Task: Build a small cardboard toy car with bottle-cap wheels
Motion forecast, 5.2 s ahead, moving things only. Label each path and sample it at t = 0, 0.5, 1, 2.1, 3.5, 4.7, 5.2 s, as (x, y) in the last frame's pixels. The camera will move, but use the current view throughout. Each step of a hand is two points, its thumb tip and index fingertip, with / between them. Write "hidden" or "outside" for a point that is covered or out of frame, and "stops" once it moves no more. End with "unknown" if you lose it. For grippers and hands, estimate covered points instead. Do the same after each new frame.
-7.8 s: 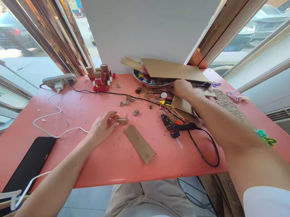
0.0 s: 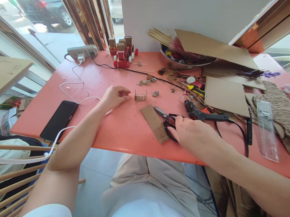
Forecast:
black-handled scissors: (168, 120) (168, 122) (168, 123) (172, 126) stops
small U-shaped cardboard bracket: (140, 97) (139, 97) (137, 97) (137, 100) stops
bamboo skewer: (140, 96) (140, 95) (138, 96) (137, 99) stops
long tapered cardboard sheet: (214, 49) (214, 49) (214, 49) (217, 41) (220, 44) stops
plastic bag of bamboo skewers: (167, 40) (167, 40) (167, 40) (167, 40) (167, 40) hidden (177, 35)
left hand: (129, 98)/(129, 95) (136, 103)/(139, 87) (136, 101)/(135, 89) (134, 104)/(133, 92) (133, 106)/(133, 93) (132, 105)/(133, 94) (131, 104)/(132, 93)
right hand: (171, 125)/(174, 131) (171, 129)/(173, 131) (166, 130)/(169, 126) (196, 57)/(190, 58) (177, 66)/(172, 65) unknown

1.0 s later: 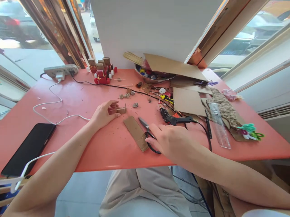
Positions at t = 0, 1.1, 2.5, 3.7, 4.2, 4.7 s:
plastic bag of bamboo skewers: (139, 61) (139, 61) (139, 61) hidden (145, 59) (145, 59)
right hand: (148, 138)/(151, 133) (163, 74)/(160, 74) (152, 80)/(148, 79) unknown

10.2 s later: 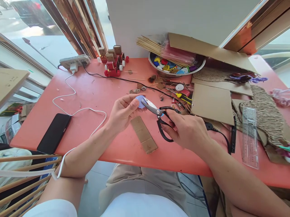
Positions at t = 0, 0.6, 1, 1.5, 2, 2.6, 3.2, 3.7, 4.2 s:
black-handled scissors: (161, 116) (160, 117) (160, 120) (161, 115) (161, 121) (163, 115) (165, 122) (161, 121) (195, 102)
lavender-blue bottle cap: (140, 102) (138, 102) (139, 101) (140, 102) (138, 100) (141, 102) (139, 101) (138, 97) (130, 91)
left hand: (141, 99)/(144, 98) (142, 99)/(143, 97) (142, 100)/(142, 95) (143, 99)/(142, 97) (140, 100)/(140, 93) (143, 99)/(144, 95) (145, 102)/(144, 94) (145, 100)/(142, 93) (132, 90)/(130, 85)
right hand: (158, 120)/(158, 115) (157, 122)/(156, 119) (156, 124)/(152, 123) (159, 121)/(156, 116) (158, 125)/(151, 132) (161, 120)/(158, 116) (169, 126)/(162, 139) (165, 124)/(162, 134) (197, 103)/(175, 113)

